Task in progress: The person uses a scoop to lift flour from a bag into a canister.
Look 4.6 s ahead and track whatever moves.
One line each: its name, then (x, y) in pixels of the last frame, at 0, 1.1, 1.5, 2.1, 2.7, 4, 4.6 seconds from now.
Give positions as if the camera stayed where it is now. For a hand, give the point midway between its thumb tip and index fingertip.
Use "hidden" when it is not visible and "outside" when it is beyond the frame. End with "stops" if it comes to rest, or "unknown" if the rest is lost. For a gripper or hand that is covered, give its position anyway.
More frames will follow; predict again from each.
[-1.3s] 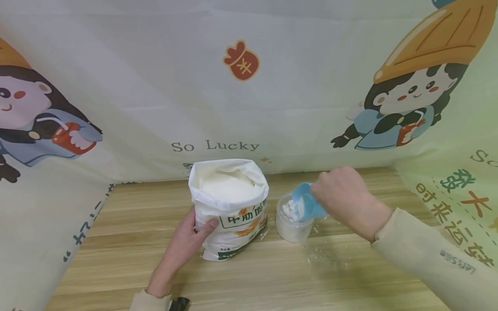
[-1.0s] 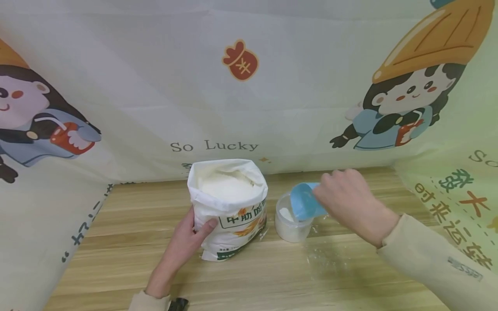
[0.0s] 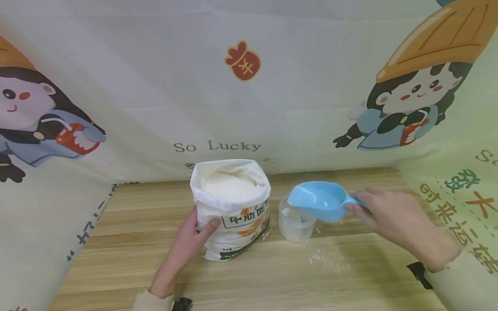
light blue plastic scoop: (324, 201) (287, 176) (269, 176) (257, 181) (254, 186) (247, 185) (245, 185)
right hand: (336, 201) (308, 183) (287, 178) (270, 179) (267, 184) (256, 186) (254, 187)

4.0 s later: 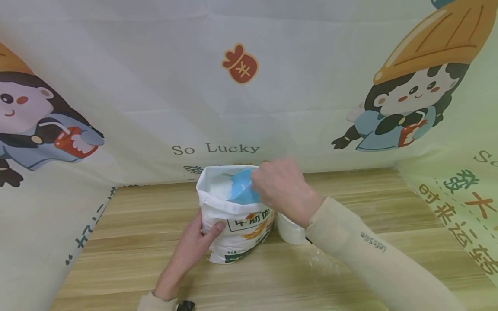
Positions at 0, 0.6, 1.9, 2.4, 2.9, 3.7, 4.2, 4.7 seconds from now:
light blue plastic scoop: (245, 187) (244, 187) (243, 186) (245, 186) (247, 186) (252, 186) (260, 182) (270, 180)
right hand: (254, 188) (253, 189) (251, 186) (253, 186) (257, 187) (265, 190) (273, 188) (283, 185)

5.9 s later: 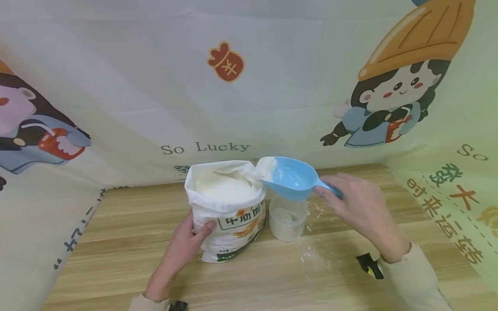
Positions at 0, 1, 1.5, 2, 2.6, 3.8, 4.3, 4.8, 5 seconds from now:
light blue plastic scoop: (294, 178) (320, 198) (321, 205) (318, 203) (309, 201) (303, 201) (312, 199) (306, 182) (299, 177)
right hand: (306, 185) (328, 201) (327, 203) (328, 203) (316, 201) (315, 200) (323, 201) (326, 193) (319, 188)

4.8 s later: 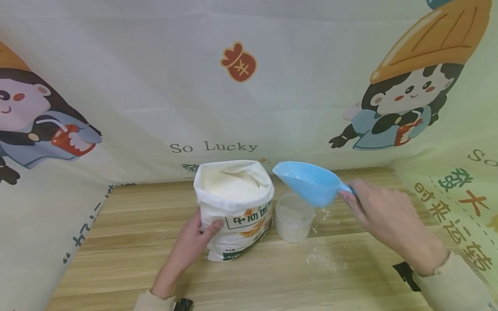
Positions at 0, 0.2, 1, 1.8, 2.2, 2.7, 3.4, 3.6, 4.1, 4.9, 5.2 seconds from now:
light blue plastic scoop: (314, 183) (307, 178) (270, 176) (252, 182) (250, 186) (250, 190) (249, 191) (247, 191) (244, 190) stops
right hand: (334, 194) (327, 190) (292, 178) (269, 180) (263, 180) (264, 188) (261, 187) (259, 188) (255, 187) (250, 186) (249, 186)

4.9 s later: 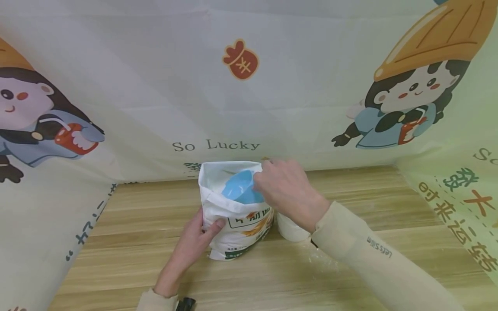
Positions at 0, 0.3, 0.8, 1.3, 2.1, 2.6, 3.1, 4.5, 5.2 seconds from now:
light blue plastic scoop: (244, 188) (242, 188) (247, 183) (256, 188) (251, 188) (247, 188) (245, 188) (246, 184) (248, 183)
left hand: (219, 207) (219, 207) (219, 207) (218, 207) (210, 197) stops
right hand: (252, 185) (250, 185) (259, 178) (267, 171) (260, 187) (254, 186) (254, 187) (260, 188) (263, 188)

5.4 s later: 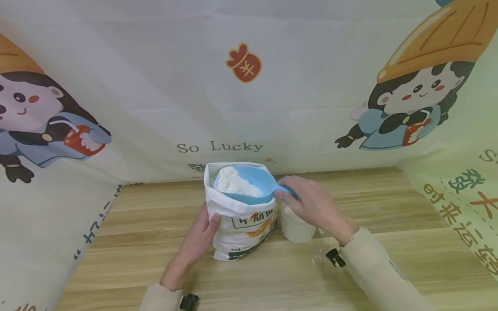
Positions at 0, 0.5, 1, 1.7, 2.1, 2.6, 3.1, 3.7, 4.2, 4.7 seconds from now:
light blue plastic scoop: (252, 184) (253, 185) (254, 182) (261, 174) (272, 170) (293, 170) (314, 180) (331, 195) (336, 204) (338, 206)
right hand: (268, 189) (269, 192) (270, 190) (277, 181) (289, 180) (307, 183) (325, 190) (340, 199) (346, 204) (348, 205)

